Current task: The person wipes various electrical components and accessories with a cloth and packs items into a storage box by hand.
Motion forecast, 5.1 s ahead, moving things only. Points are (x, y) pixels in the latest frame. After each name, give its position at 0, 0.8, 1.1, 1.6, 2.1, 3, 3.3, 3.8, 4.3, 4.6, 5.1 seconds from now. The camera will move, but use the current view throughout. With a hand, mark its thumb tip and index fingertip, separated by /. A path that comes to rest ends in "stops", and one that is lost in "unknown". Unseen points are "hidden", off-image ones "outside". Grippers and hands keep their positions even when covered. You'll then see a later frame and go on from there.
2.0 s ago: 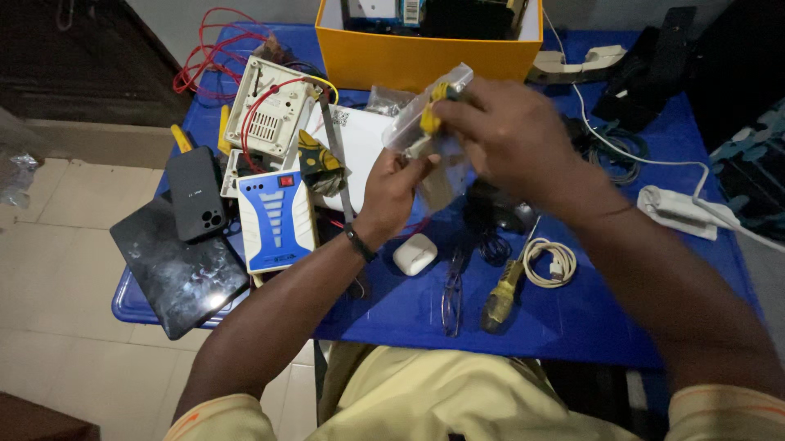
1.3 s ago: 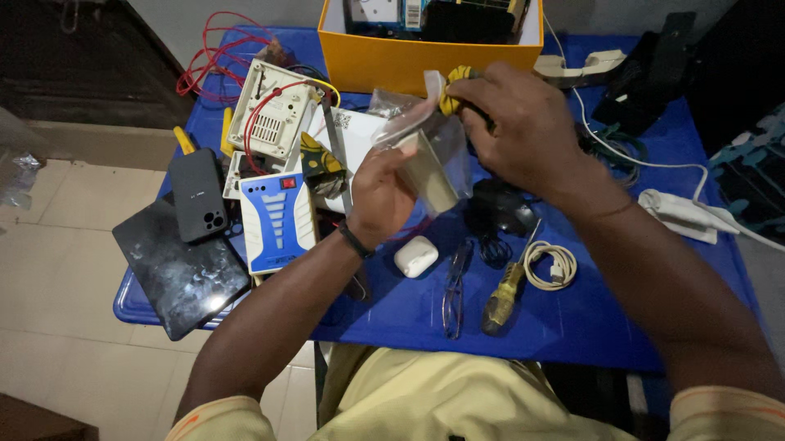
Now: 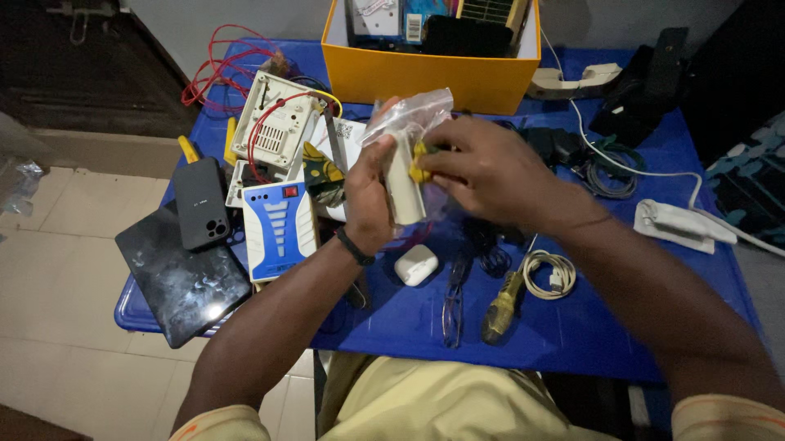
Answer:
clear zip bag with white and green device: (406, 165) (412, 153) (427, 157) (414, 153) (419, 173) (401, 157) (402, 165) (391, 169) (397, 169) (395, 169) (407, 166)
yellow and dark green patterned cloth: (422, 163) (423, 179) (436, 149) (411, 197) (434, 136) (405, 217) (424, 222) (425, 171) (445, 154) (436, 160) (386, 233)
left hand: (388, 144)/(398, 106) (397, 143)/(440, 137) (408, 157)/(440, 153) (390, 135)/(428, 143) (403, 136)/(436, 162) (377, 135)/(416, 150) (376, 129)/(424, 137) (363, 129)/(414, 112) (368, 124)/(414, 106) (371, 133)/(417, 111) (390, 135)/(441, 157)
right hand: (432, 183)/(422, 164) (437, 196)/(424, 179) (447, 162)/(437, 138) (429, 214)/(412, 199) (450, 142)/(436, 121) (431, 235)/(404, 220) (445, 240)/(421, 225) (430, 184)/(419, 159) (445, 152)/(436, 128) (436, 164)/(427, 139) (408, 251)/(385, 229)

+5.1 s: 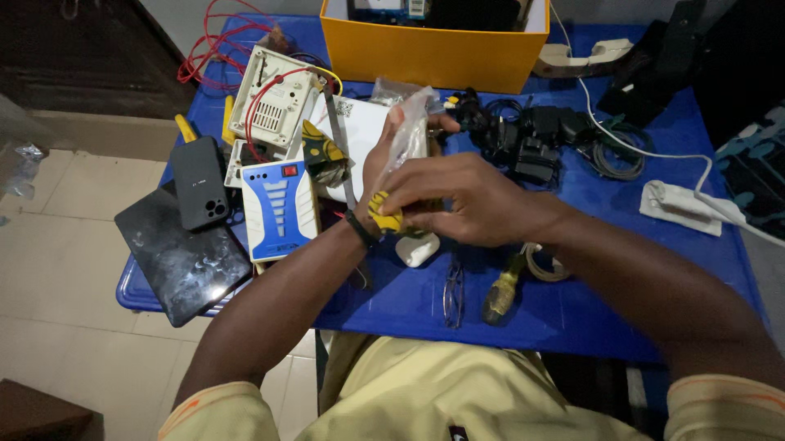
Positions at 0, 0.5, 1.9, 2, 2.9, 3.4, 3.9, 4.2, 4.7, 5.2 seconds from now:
clear zip bag with white and green device: (410, 145) (410, 194) (393, 141) (399, 141) (388, 157) (387, 159) (383, 153) (378, 156) (377, 152) (411, 171)
yellow and dark green patterned cloth: (388, 213) (417, 153) (398, 163) (391, 194) (412, 153) (402, 153) (417, 205) (427, 215) (418, 200) (437, 126)
left hand: (392, 111)/(445, 134) (400, 116)/(440, 127) (397, 126)/(435, 118) (388, 111)/(437, 98) (379, 110)/(433, 92) (383, 106)/(432, 88) (372, 113)/(402, 89) (382, 113)/(403, 79) (375, 107)/(401, 79) (405, 126)/(441, 94)
right hand: (410, 231)/(387, 208) (435, 155)/(420, 128) (410, 184)/(406, 177) (413, 215)/(399, 203) (430, 166)/(417, 154) (423, 172)/(409, 149) (432, 221)/(417, 200) (445, 227)/(422, 209) (431, 214)/(414, 191) (437, 142)/(436, 116)

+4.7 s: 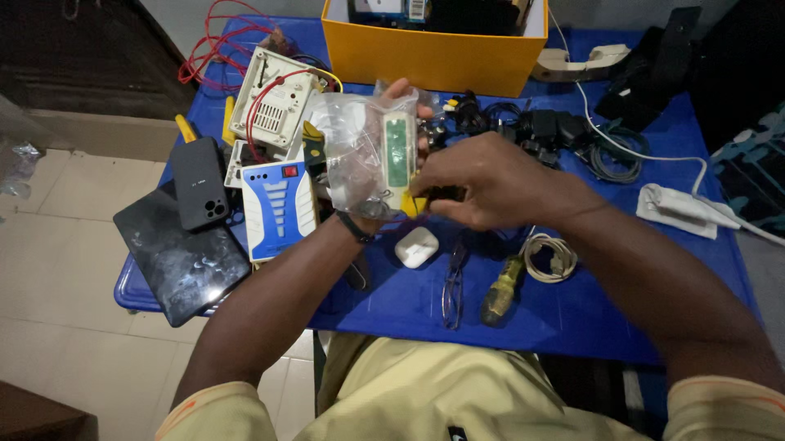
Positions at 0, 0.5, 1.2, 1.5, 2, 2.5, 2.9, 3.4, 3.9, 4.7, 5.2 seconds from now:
clear zip bag with white and green device: (377, 153) (410, 172) (410, 188) (405, 192) (410, 179) (412, 176) (409, 169) (391, 162) (381, 160) (423, 69) (408, 81)
yellow and dark green patterned cloth: (417, 201) (436, 128) (403, 156) (401, 152) (426, 120) (432, 115) (457, 118) (435, 142) (431, 161) (489, 85) (473, 101)
left hand: (374, 108)/(400, 81) (404, 128)/(440, 96) (443, 152)/(457, 117) (449, 156)/(446, 101) (395, 118)/(434, 115) (401, 128)/(432, 129) (404, 124)/(429, 94) (375, 118)/(391, 82) (337, 106)/(377, 78) (414, 123)/(422, 105) (435, 135)/(419, 96)
right hand: (430, 215)/(414, 192) (436, 144)/(435, 117) (416, 181)/(410, 155) (419, 178)/(409, 152) (432, 149)/(428, 124) (443, 138)/(437, 109) (447, 132)/(450, 103) (422, 166)/(434, 129) (417, 200)/(421, 165) (451, 113)/(479, 70) (439, 130)/(459, 83)

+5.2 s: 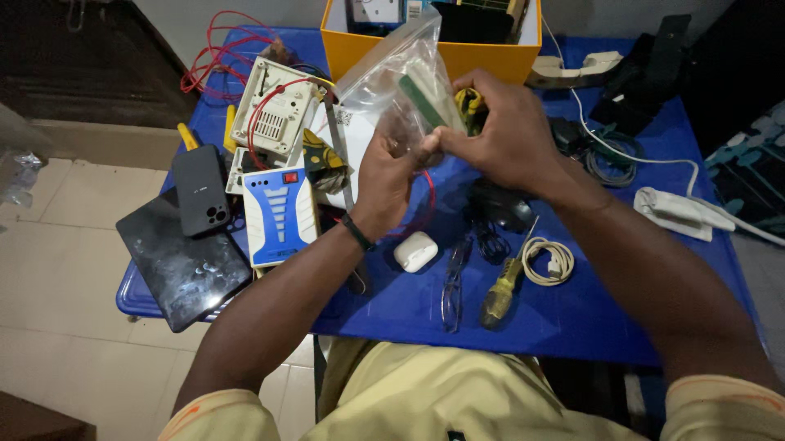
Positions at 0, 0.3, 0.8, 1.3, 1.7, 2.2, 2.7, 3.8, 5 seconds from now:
clear zip bag with white and green device: (406, 88) (404, 95) (407, 99) (401, 110) (411, 108) (410, 107) (423, 125) (391, 113) (425, 138)
yellow and dark green patterned cloth: (470, 108) (463, 116) (454, 122) (443, 151) (440, 157) (419, 155) (438, 105) (419, 160) (447, 123)
left hand: (432, 140)/(417, 103) (429, 141)/(412, 102) (424, 142)/(412, 115) (390, 127)/(414, 108) (392, 127)/(425, 114) (390, 120)/(427, 119) (436, 141)/(442, 125) (383, 115)/(419, 122) (422, 142)/(414, 104)
right hand: (436, 136)/(455, 90) (432, 142)/(452, 99) (431, 140)/(446, 99) (409, 181)/(437, 123) (413, 197)/(436, 149) (427, 162)/(419, 135) (448, 117)/(448, 89) (436, 177)/(434, 152) (451, 136)/(442, 113)

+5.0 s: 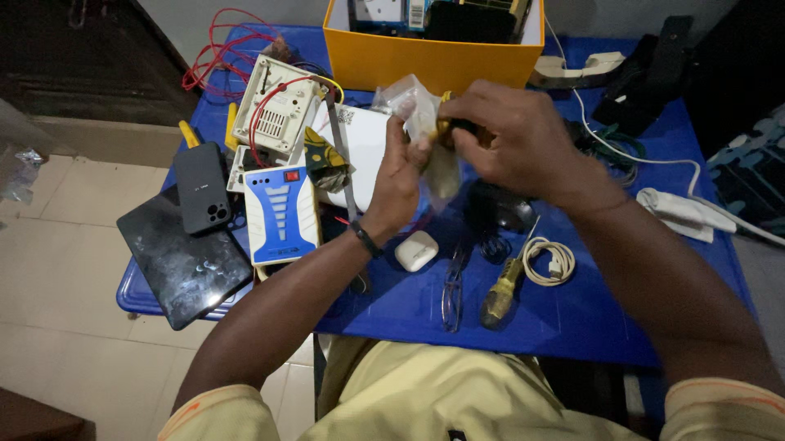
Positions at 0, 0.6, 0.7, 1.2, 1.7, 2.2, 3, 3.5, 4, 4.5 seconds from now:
clear zip bag with white and green device: (427, 137) (425, 139) (433, 160) (439, 163) (440, 166) (436, 166) (444, 170) (444, 153) (444, 173) (440, 130)
yellow and dark green patterned cloth: (449, 123) (455, 103) (433, 120) (444, 98) (437, 112) (436, 109) (424, 137) (454, 90) (439, 149) (436, 174)
left hand: (424, 142)/(416, 103) (416, 144)/(417, 110) (423, 150)/(424, 115) (425, 148)/(441, 121) (427, 158)/(446, 142) (420, 150)/(442, 126) (448, 170)/(437, 120) (444, 174)/(437, 121) (445, 182)/(441, 128) (454, 164)/(434, 122)
right hand: (453, 135)/(444, 112) (463, 120)/(459, 95) (447, 140)/(441, 113) (463, 115)/(455, 94) (460, 132)/(443, 112) (455, 141)/(440, 117) (450, 159)/(435, 138) (472, 107)/(467, 82) (463, 154)/(449, 138) (460, 178)/(443, 162)

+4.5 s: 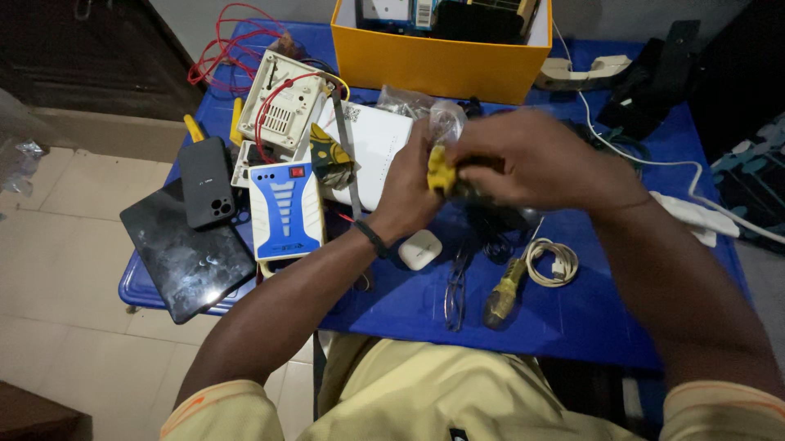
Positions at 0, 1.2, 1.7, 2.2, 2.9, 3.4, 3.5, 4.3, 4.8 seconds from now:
clear zip bag with white and green device: (446, 130) (430, 177) (430, 178) (441, 171) (434, 165) (429, 171) (432, 167) (435, 132) (438, 164)
yellow and dark green patterned cloth: (443, 173) (455, 104) (458, 113) (465, 82) (470, 75) (419, 133) (433, 115) (420, 175) (460, 91)
left hand: (459, 164)/(441, 122) (423, 162)/(458, 164) (416, 149)/(437, 110) (413, 133)/(446, 118) (405, 127)/(444, 100) (388, 128)/(430, 116) (386, 128)/(437, 115) (384, 129)/(427, 106) (394, 126)/(439, 113)
right hand: (467, 177)/(450, 162) (471, 120)/(457, 93) (479, 121)/(472, 96) (480, 105)/(484, 78) (486, 97)/(484, 73) (447, 155)/(434, 131) (456, 131)/(445, 108) (429, 196)/(421, 177) (467, 111)/(466, 91)

